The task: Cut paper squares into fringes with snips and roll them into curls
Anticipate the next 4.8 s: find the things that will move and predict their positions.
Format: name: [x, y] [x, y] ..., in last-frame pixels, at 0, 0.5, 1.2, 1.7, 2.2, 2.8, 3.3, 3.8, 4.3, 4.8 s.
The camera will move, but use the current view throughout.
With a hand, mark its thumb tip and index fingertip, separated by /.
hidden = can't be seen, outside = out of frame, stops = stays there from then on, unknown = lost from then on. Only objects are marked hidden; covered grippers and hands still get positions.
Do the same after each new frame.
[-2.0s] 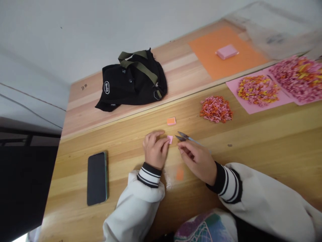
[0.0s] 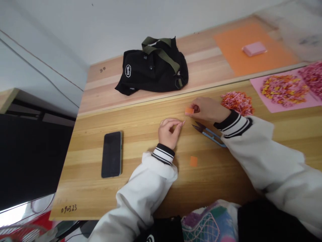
pink paper square: [184, 122] [184, 122] [184, 122] [184, 123] [184, 122] [198, 133] [197, 136] stops
left hand: [182, 123]/[182, 125] [182, 123]/[182, 125] [182, 123]/[182, 125] [181, 123]/[182, 125] [184, 123]/[183, 125] [189, 124]/[193, 134] [197, 135]/[194, 143] [192, 130]/[193, 144] stops
right hand: [186, 114]/[193, 114] [189, 114]/[183, 113] [191, 114]/[182, 111] [193, 116]/[178, 108] [198, 116]/[194, 109] [198, 129]/[199, 134] [198, 133]/[200, 139] [199, 132]/[198, 141] [200, 132]/[198, 142] [198, 135]/[199, 142]

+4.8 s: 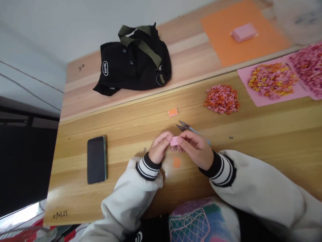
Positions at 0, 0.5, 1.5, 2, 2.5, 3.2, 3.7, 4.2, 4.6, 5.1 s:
left hand: [172, 135]/[172, 145] [174, 136]/[174, 147] [175, 137]/[175, 148] [177, 136]/[175, 148] [178, 138]/[175, 148] [177, 137]/[175, 148] [179, 138]/[175, 149] [174, 137]/[176, 148] [180, 139]/[176, 149] [180, 138]/[176, 149]

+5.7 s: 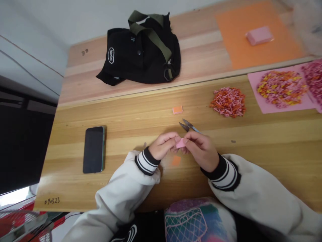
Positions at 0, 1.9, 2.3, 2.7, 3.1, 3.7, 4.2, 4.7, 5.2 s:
pink paper square: [181, 143] [175, 137] [175, 137] [176, 137] [174, 136] [152, 163] [216, 161] [222, 162] [219, 152]
left hand: [184, 137]/[178, 148] [175, 131]/[170, 141] [175, 131]/[170, 141] [174, 131]/[169, 142] [171, 132]/[166, 142] [147, 160]/[150, 171] [204, 158]/[202, 167] [187, 175]/[177, 162] [193, 160]/[186, 148]

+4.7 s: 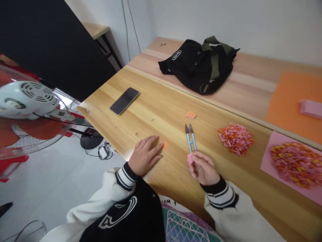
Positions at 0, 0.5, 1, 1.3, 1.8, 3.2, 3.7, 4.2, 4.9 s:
pink paper square: [191, 159] [195, 153] [194, 154] [194, 154] [193, 154] hidden hidden [185, 158] [184, 157]
left hand: [162, 157]/[163, 144] [174, 149]/[176, 139] [153, 132]/[153, 126] [126, 106]/[119, 96] [131, 102]/[126, 100] [130, 98]/[126, 97] unknown
right hand: [191, 157]/[191, 163] [196, 151]/[195, 158] [195, 152]/[196, 158] [194, 152]/[194, 159] [195, 152]/[193, 158] [189, 147]/[186, 151] [188, 122]/[185, 118] [179, 154]/[183, 160] [183, 152]/[182, 158]

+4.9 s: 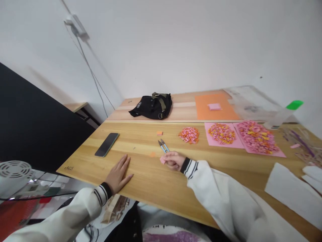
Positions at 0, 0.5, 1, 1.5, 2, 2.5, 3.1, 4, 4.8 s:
pink paper square: [163, 160] [159, 141] [162, 143] [160, 144] [160, 145] [160, 145] [159, 142] stops
blue thread snips: [164, 147] [164, 147] [164, 147] [164, 147] [164, 147] [164, 147] [163, 145] [168, 135] [168, 135]
left hand: [131, 174]/[129, 159] [155, 137]/[158, 141] [157, 144]/[159, 146] [158, 144]/[157, 149] [158, 146]/[158, 148] [159, 147]/[159, 146] [158, 143]/[158, 144] stops
right hand: [160, 157]/[163, 163] [158, 139]/[159, 143] [162, 142]/[161, 145] [161, 143]/[159, 148] [159, 145]/[158, 147] [160, 144]/[159, 148] [163, 145]/[162, 144] [159, 141]/[160, 143] [157, 140]/[159, 144]

